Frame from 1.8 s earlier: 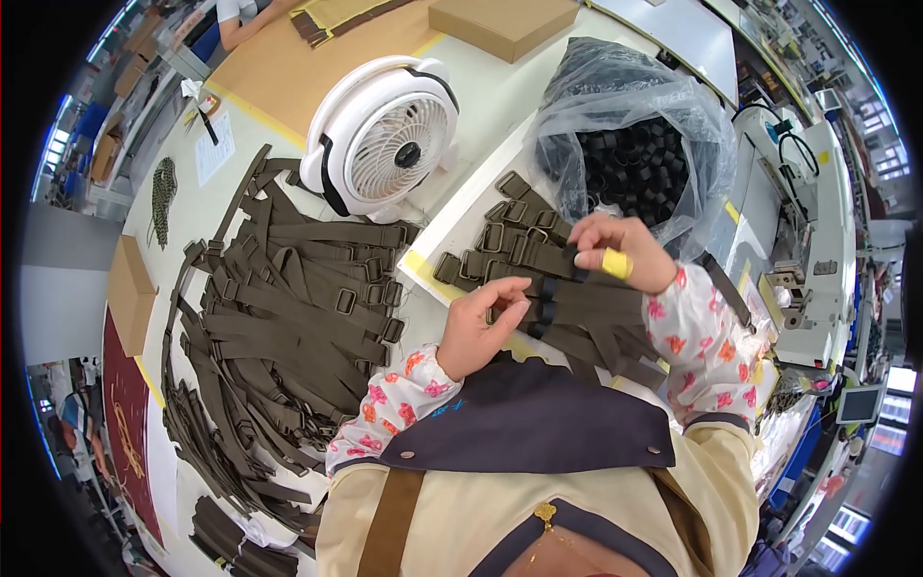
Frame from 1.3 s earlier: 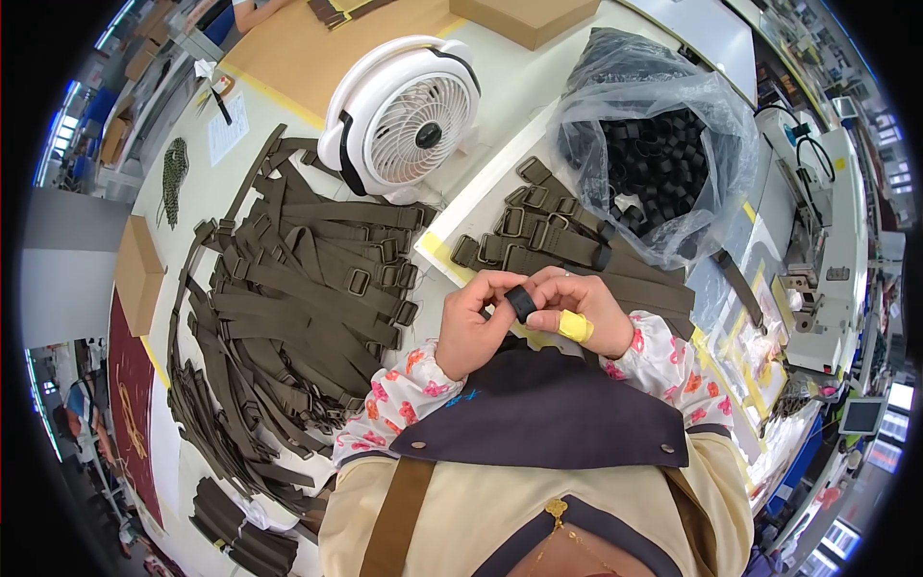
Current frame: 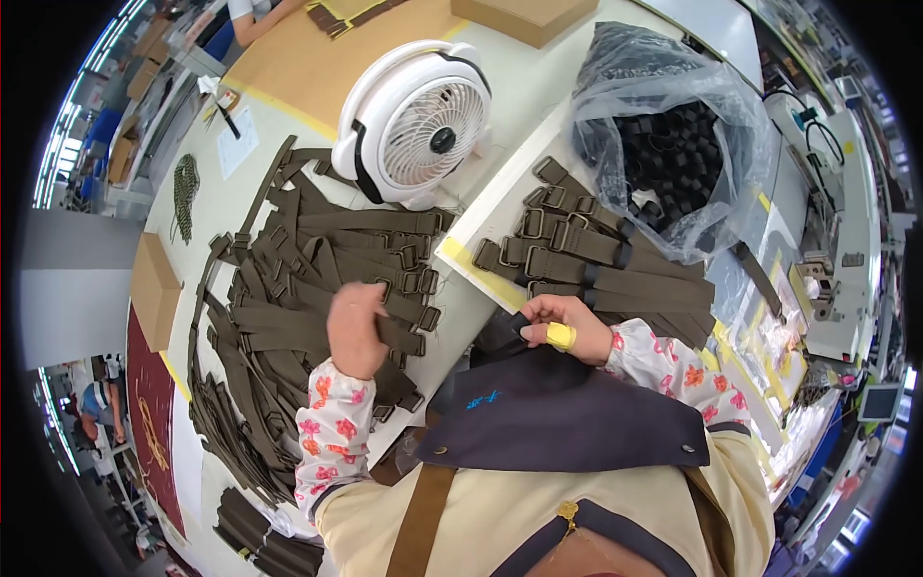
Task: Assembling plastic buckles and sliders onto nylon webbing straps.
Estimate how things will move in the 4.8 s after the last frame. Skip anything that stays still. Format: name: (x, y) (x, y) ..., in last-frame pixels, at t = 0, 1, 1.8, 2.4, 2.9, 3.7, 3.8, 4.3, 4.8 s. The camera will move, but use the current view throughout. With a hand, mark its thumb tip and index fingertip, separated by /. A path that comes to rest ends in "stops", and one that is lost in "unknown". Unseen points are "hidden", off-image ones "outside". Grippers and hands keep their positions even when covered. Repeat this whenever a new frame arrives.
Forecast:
black keeper loop: (521, 323) (540, 309) (530, 319) (477, 320) (594, 275) hidden hidden hidden hidden
olive webbing strap: (392, 335) (522, 322) (443, 320) (565, 309) (630, 300) hidden hidden hidden hidden
black keeper loop: hidden hidden hidden hidden hidden (579, 275) (568, 280) (568, 305) (546, 311)
left hand: (389, 312)/(385, 287) (514, 337)/(510, 321) (519, 331)/(511, 331) (499, 330)/(490, 311) (587, 307)/(610, 278) (569, 289)/(569, 275) (556, 290)/(554, 285) (428, 339)/(427, 321) (386, 347)/(397, 325)
right hand: (526, 334)/(524, 322) (543, 312)/(547, 304) (532, 321)/(513, 340) (650, 306)/(647, 310) (659, 219)/(663, 212) (591, 268)/(586, 269) (581, 275)/(574, 269) (558, 305)/(553, 305) (548, 324)/(533, 292)

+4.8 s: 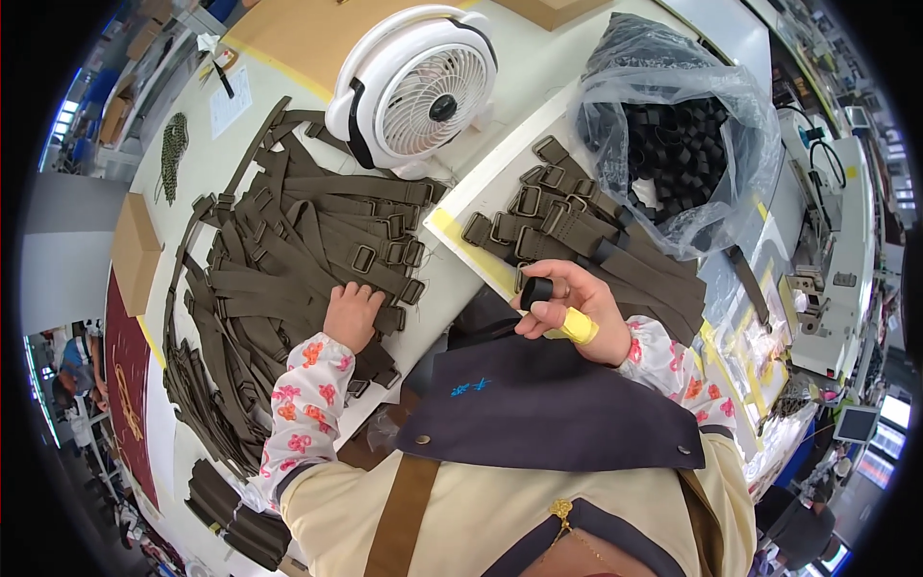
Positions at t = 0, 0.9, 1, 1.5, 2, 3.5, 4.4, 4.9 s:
bundle of olive straps: (603, 257) (603, 257) (603, 257) (603, 257) (603, 257) (603, 257) (581, 251) (579, 285)
black keeper loop: (537, 293) (537, 294) (538, 288) (532, 282) (525, 297) (567, 274) hidden hidden
olive webbing strap: (368, 353) (357, 284) (363, 282) (394, 305) (500, 300) (609, 292) hidden hidden
left hand: (365, 319)/(379, 298) (444, 309)/(457, 264) (468, 283)/(471, 261) (479, 298)/(486, 274) (493, 316)/(494, 277) (540, 283)/(576, 274) (562, 305)/(600, 275) (546, 290)/(581, 275)
right hand: (539, 307)/(526, 272) (541, 301)/(545, 306) (535, 299)/(543, 303) (527, 293)/(539, 286) (528, 300)/(516, 285) (679, 332)/(693, 309) (572, 273)/(606, 259) (578, 312)/(563, 292)

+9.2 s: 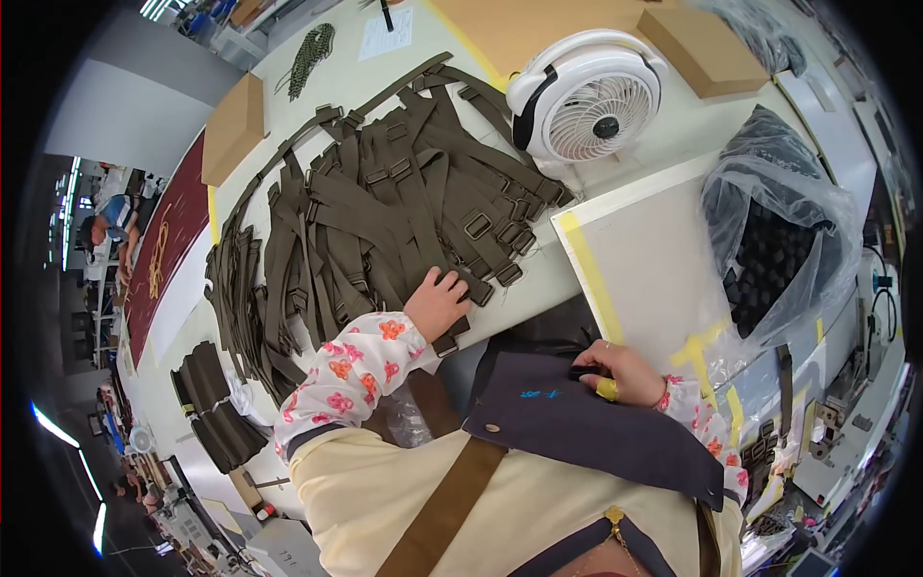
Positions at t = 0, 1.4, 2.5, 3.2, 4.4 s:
black keeper loop: (581, 369) (600, 320) (629, 258) (636, 261) (636, 261)
olive webbing strap: (433, 260) (581, 318) (660, 319) stops
left hand: (457, 308)/(462, 300) (575, 333)/(580, 319) (615, 290)/(636, 268) (624, 314)/(630, 310) (618, 344)/(620, 326)
right hand: (585, 383)/(582, 364) (605, 321)/(595, 324) (740, 295)/(746, 288) (743, 283)/(751, 285) (617, 356)/(628, 340)

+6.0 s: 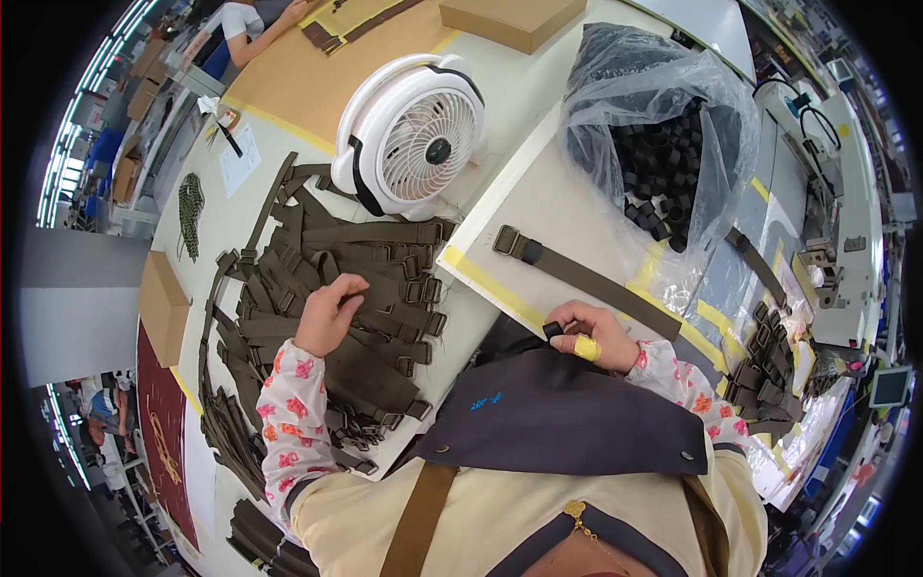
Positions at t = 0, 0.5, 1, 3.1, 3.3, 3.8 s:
black keeper loop: (552, 332) (537, 305) (526, 327) (539, 254) stops
olive webbing strap: (353, 288) (500, 313) (506, 342) (579, 271) stops
black keeper loop: hidden hidden hidden (580, 349) (563, 363) (557, 350)
left hand: (366, 307)/(368, 296) (498, 330)/(496, 313) (515, 348)/(512, 331) (569, 360)/(561, 357) (549, 370)/(544, 359) (328, 331)/(319, 318)
right hand: (554, 343)/(557, 331) (542, 309)/(541, 308) (529, 327)/(526, 338) (574, 339)/(579, 323) (567, 366)/(571, 354) (563, 359)/(551, 339)

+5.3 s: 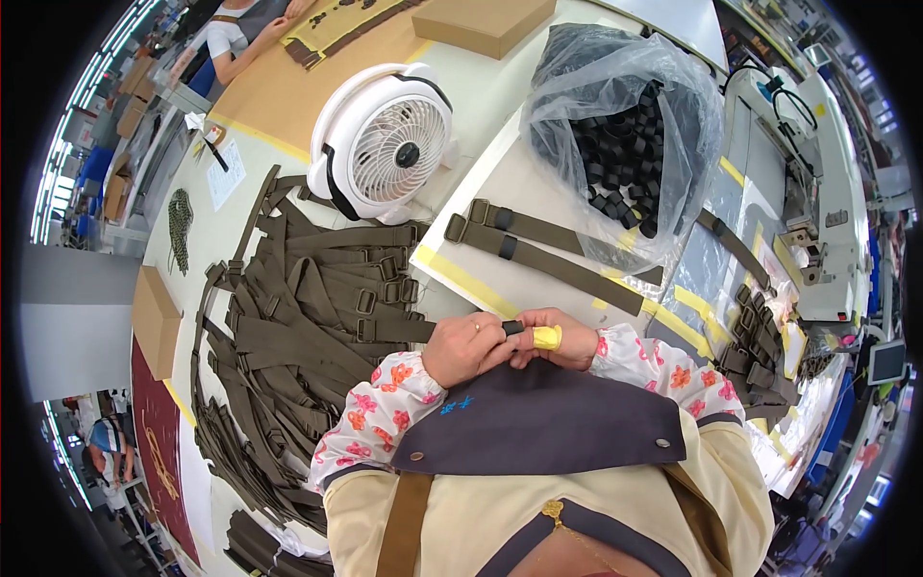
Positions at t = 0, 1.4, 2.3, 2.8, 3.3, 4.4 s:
black keeper loop: (512, 329) (499, 267) stops
olive webbing strap: (411, 332) (548, 275) stops
black keeper loop: hidden (615, 224) (527, 327) (530, 327) (507, 293) (467, 331)
olive webbing strap: hidden hidden (343, 385) (337, 387) (439, 313) (533, 328)
left hand: (507, 349)/(501, 328) (542, 292)/(546, 270) (499, 339)/(493, 317) (380, 390)/(387, 372) (452, 325)/(455, 309) (491, 343)/(478, 325)
right hand: (515, 328)/(509, 332) (616, 219)/(624, 209) (534, 326)/(538, 317) (534, 328)/(529, 321) (518, 295)/(504, 288) (563, 327)/(559, 321)

